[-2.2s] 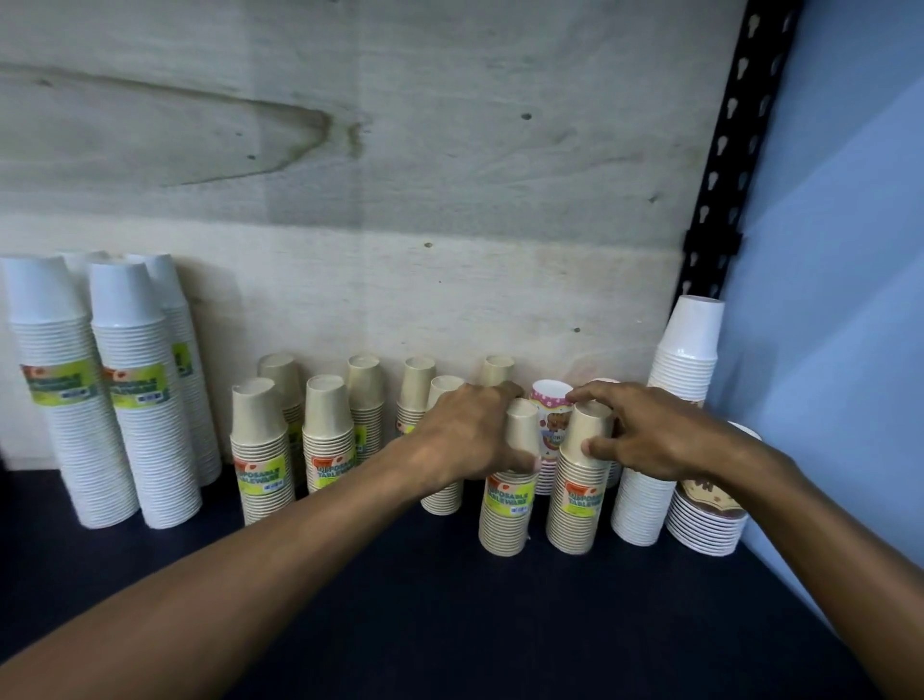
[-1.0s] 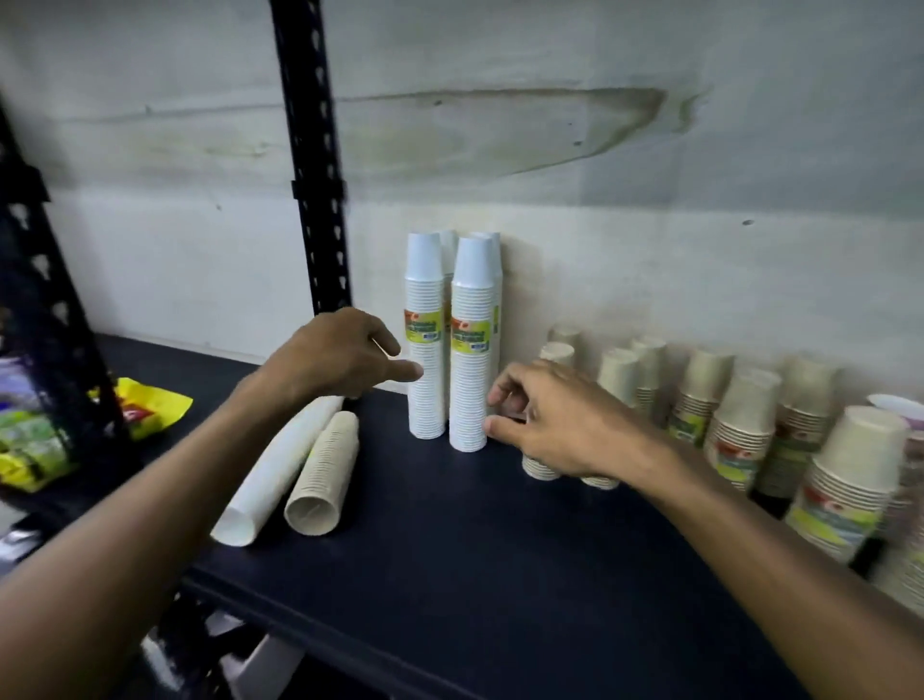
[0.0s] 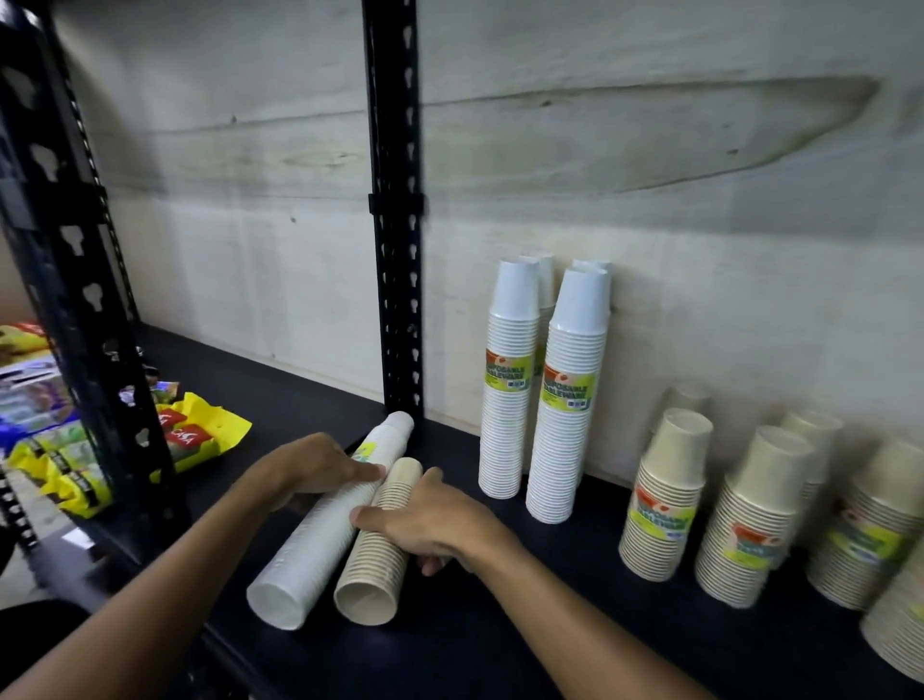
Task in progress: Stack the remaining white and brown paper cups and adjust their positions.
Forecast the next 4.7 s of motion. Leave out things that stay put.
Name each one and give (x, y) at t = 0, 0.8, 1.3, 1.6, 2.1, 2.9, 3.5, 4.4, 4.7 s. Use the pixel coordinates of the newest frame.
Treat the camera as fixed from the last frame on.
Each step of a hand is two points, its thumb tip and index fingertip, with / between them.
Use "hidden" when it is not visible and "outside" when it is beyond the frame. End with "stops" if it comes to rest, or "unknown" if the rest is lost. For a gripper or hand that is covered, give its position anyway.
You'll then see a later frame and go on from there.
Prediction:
tall white cup stack: (332, 522) (414, 444) (451, 437) (439, 433) (447, 426) (438, 424) (464, 412) (482, 400) (482, 399)
short brown cup stack: (380, 544) (522, 536) (555, 537) (557, 532) (597, 544) (693, 566) stops
left hand: (386, 469)/(353, 487) (445, 421)/(414, 398) (481, 443)/(446, 396) (479, 474)/(429, 405) (477, 498)/(446, 432) (462, 544)/(438, 464) (488, 518)/(467, 447) (493, 523)/(507, 471) (493, 521)/(507, 472)
right hand: (351, 510)/(418, 485) (501, 560)/(517, 467) (516, 579)/(543, 482) (526, 582)/(546, 503) (572, 605)/(588, 524) (664, 669)/(710, 614) (527, 554)/(560, 512) (530, 489)/(569, 445) (530, 486)/(568, 449)

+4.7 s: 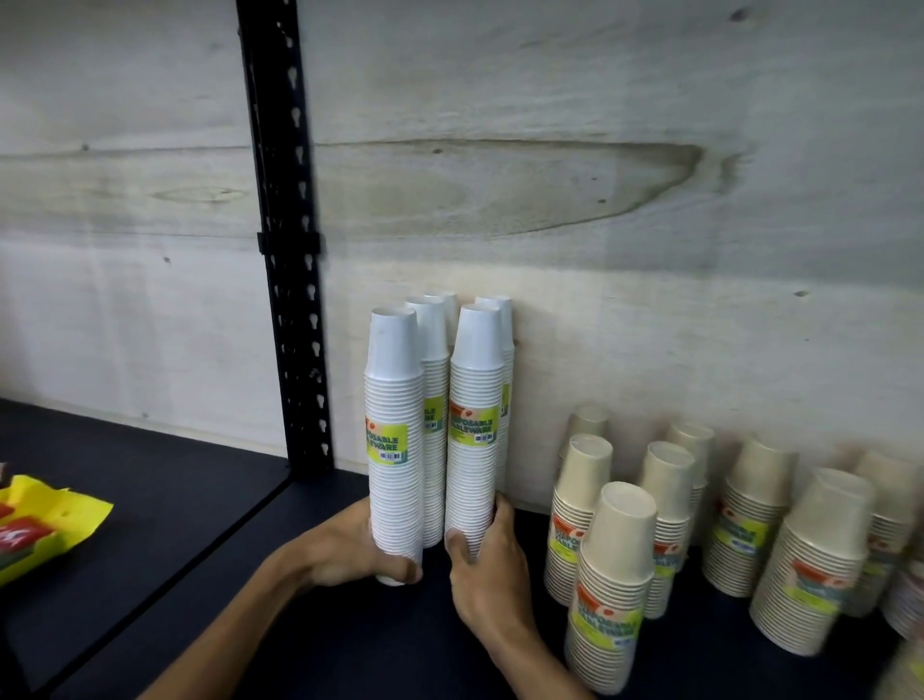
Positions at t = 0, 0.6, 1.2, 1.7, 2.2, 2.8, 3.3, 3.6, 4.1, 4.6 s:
tall white cup stack: hidden hidden hidden hidden outside outside outside outside outside (912, 636)
left hand: (415, 576)/(427, 519) (419, 582)/(396, 505) (419, 583)/(396, 511) (372, 614)/(330, 543) outside/(642, 672) outside/(790, 683) outside/(783, 657) outside/(784, 667) outside outside/(764, 674)
right hand: (452, 530)/(486, 484) (457, 531)/(491, 487) (449, 534)/(491, 498) (447, 616)/(486, 552) outside outside outside outside outside outside/(890, 699)

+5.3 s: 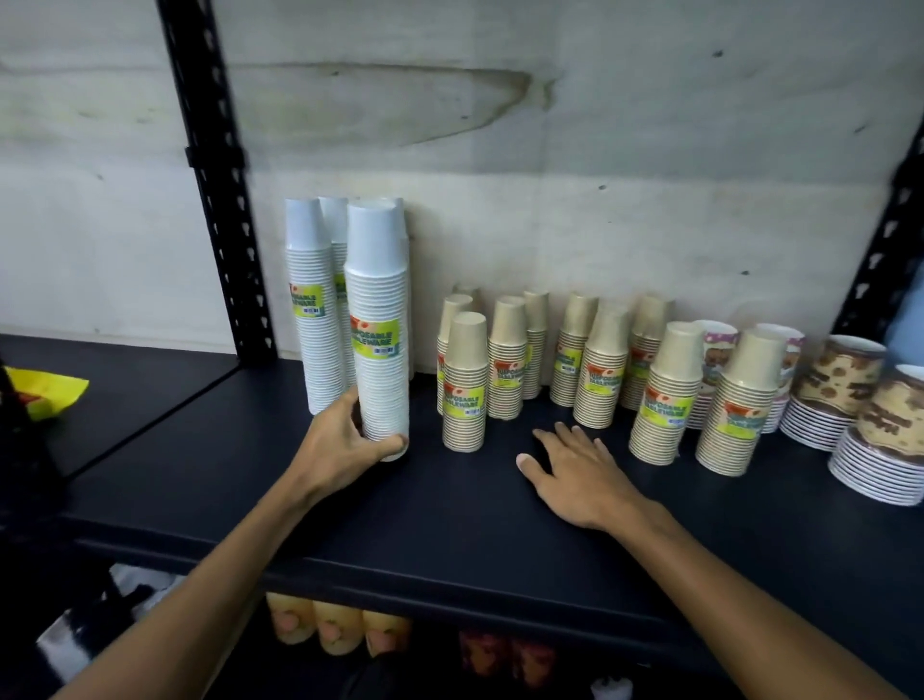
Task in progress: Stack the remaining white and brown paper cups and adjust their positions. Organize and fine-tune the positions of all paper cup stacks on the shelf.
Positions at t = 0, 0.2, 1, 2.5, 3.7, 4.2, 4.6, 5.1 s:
tall white cup stack: (378, 329) (350, 324) (377, 315) (359, 308) (358, 319) stops
short brown cup stack: (466, 293) (466, 293) (466, 293) (466, 293) (470, 297) (481, 306) (486, 298) (489, 288)
short brown cup stack: (533, 345) (533, 345) (533, 345) (533, 345) (532, 338) (525, 328) (525, 320) (527, 312)
left hand: (405, 444)/(386, 396) (400, 423)/(374, 377) (407, 408)/(366, 383) (388, 400)/(344, 390) (483, 278)/(478, 270) (487, 296)/(488, 288) (494, 299)/(494, 285) (499, 286)/(495, 277)
right hand: (521, 452)/(536, 424) (522, 454)/(536, 424) (522, 454)/(536, 424) (523, 456)/(537, 425) (522, 287)/(524, 278) (513, 288)/(508, 284) (513, 289)/(506, 282) (537, 278)/(550, 283)

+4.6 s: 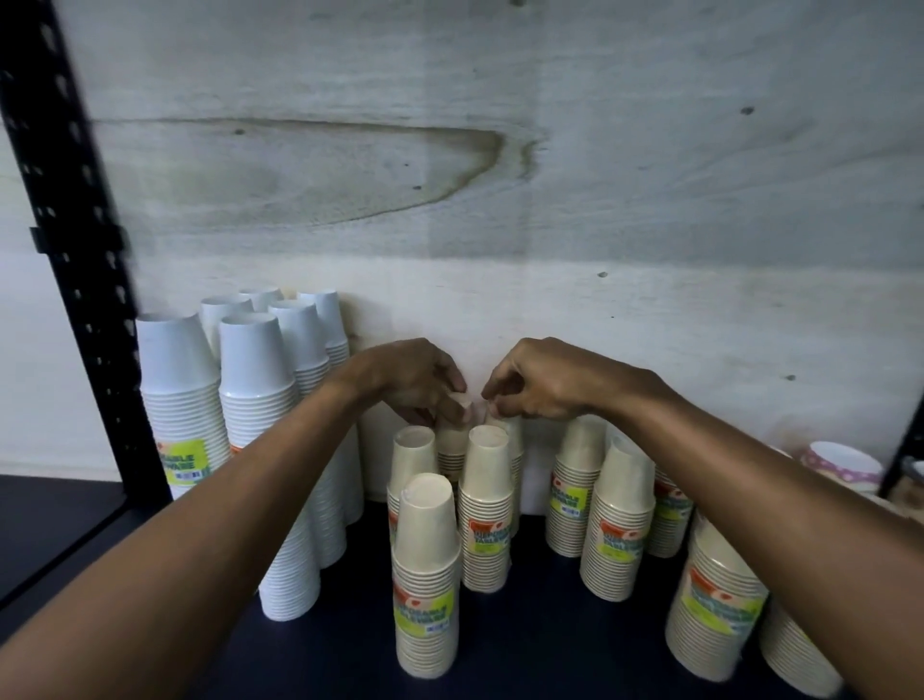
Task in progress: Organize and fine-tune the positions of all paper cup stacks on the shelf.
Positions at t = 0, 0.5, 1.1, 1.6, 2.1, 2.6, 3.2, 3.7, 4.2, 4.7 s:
short brown cup stack: (409, 482) (409, 482) (409, 482) (409, 482) (413, 481) (453, 495) stops
short brown cup stack: (487, 508) (487, 508) (487, 508) (487, 508) (487, 508) (504, 505) stops
short brown cup stack: (575, 486) (575, 486) (550, 477) (551, 488) stops
left hand: (466, 422)/(465, 395) (472, 408)/(466, 388) (459, 415)/(463, 400) (457, 390)/(444, 386) (423, 451)/(443, 428) (463, 438)/(460, 417) (455, 442)/(470, 424) (468, 426)/(469, 395) (458, 445)/(466, 417) (461, 444)/(471, 419)
right hand: (491, 409)/(481, 394) (522, 395)/(539, 397) (543, 421)/(535, 399) (505, 386)/(511, 373) (477, 453)/(465, 424) (485, 445)/(490, 424) (483, 449)/(486, 421) (493, 438)/(489, 394) (502, 456)/(491, 417) (502, 458)/(493, 415)

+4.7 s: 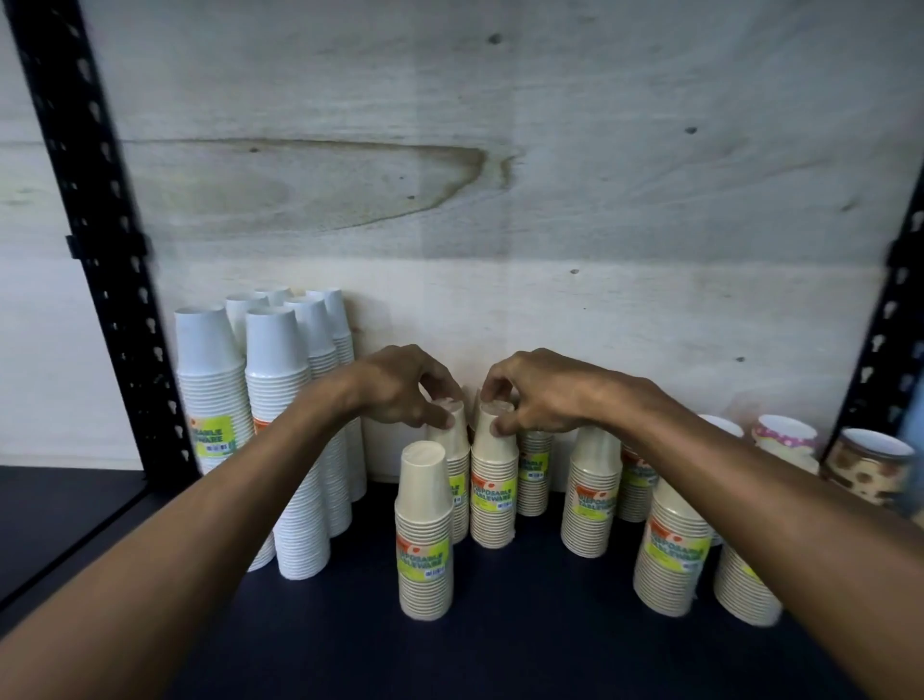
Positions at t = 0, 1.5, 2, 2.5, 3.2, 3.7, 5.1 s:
short brown cup stack: (423, 531) (441, 506) (442, 509) stops
short brown cup stack: (452, 469) (448, 415) stops
short brown cup stack: (591, 486) (543, 479) (545, 482) (550, 431) stops
short brown cup stack: (674, 540) (674, 540) (674, 540) (674, 540) (576, 511) (501, 510) (499, 510)
short brown cup stack: (754, 563) (754, 563) (754, 563) (754, 563) (673, 537) (565, 512) (556, 518)
left hand: (454, 420)/(462, 399) (460, 463)/(461, 433) (468, 452)/(465, 413) (667, 461)/(655, 401) (606, 469)/(599, 430) (519, 473)/(517, 433) (443, 412)/(442, 399)
right hand: (489, 430)/(481, 395) (533, 432)/(526, 403) (535, 423)/(538, 385) (759, 453)/(745, 445) (679, 473)/(658, 445) (559, 461)/(554, 430) (621, 410)/(619, 376)

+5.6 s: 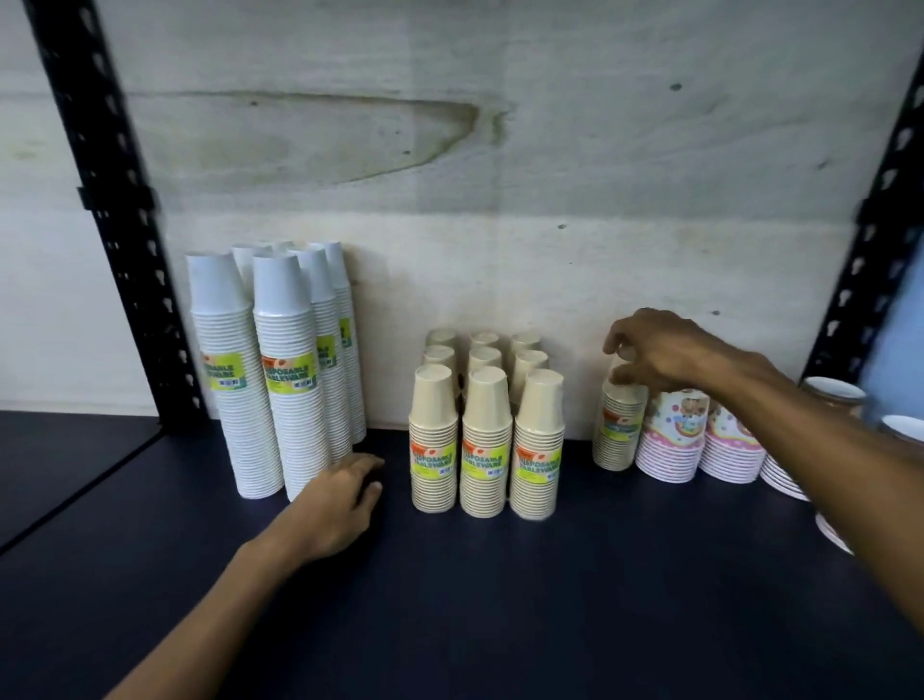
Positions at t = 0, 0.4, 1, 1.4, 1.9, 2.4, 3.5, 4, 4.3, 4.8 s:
short brown cup stack: (621, 413) (617, 491) (482, 484) (482, 482) (482, 479) (480, 457) stops
pink patterned cup stack: (673, 430) (673, 430) (673, 430) (673, 430) (673, 430) (673, 430) (677, 414) (687, 408) (754, 380) (754, 380)
pink patterned cup stack: (733, 440) (733, 440) (733, 440) (733, 440) (733, 440) (733, 440) (758, 416) (730, 413) (754, 424) (754, 424)
brown patterned cup stack: (813, 433) (813, 433) (813, 433) (813, 433) (813, 433) (813, 433) (813, 433) (813, 433) (813, 433) outside
brown patterned cup stack: (875, 483) (875, 483) (875, 483) (875, 483) (875, 483) (875, 483) (875, 483) (875, 483) (875, 483) outside
left hand: (380, 481)/(382, 453) (387, 492)/(387, 466) (385, 495)/(386, 471) (386, 495)/(386, 469) (366, 491)/(370, 472) (457, 352)/(453, 351) (669, 400)/(667, 355) (654, 401)/(650, 357) (699, 368)/(682, 313) (811, 424)/(850, 372)
right hand: (612, 377)/(609, 351) (610, 438)/(606, 407) (467, 444)/(471, 402) (458, 444)/(462, 401) (459, 419)/(467, 382) (641, 398)/(652, 380) (718, 390)/(723, 376) (691, 388)/(699, 374) (788, 380)/(807, 380) (888, 439)/(923, 418)

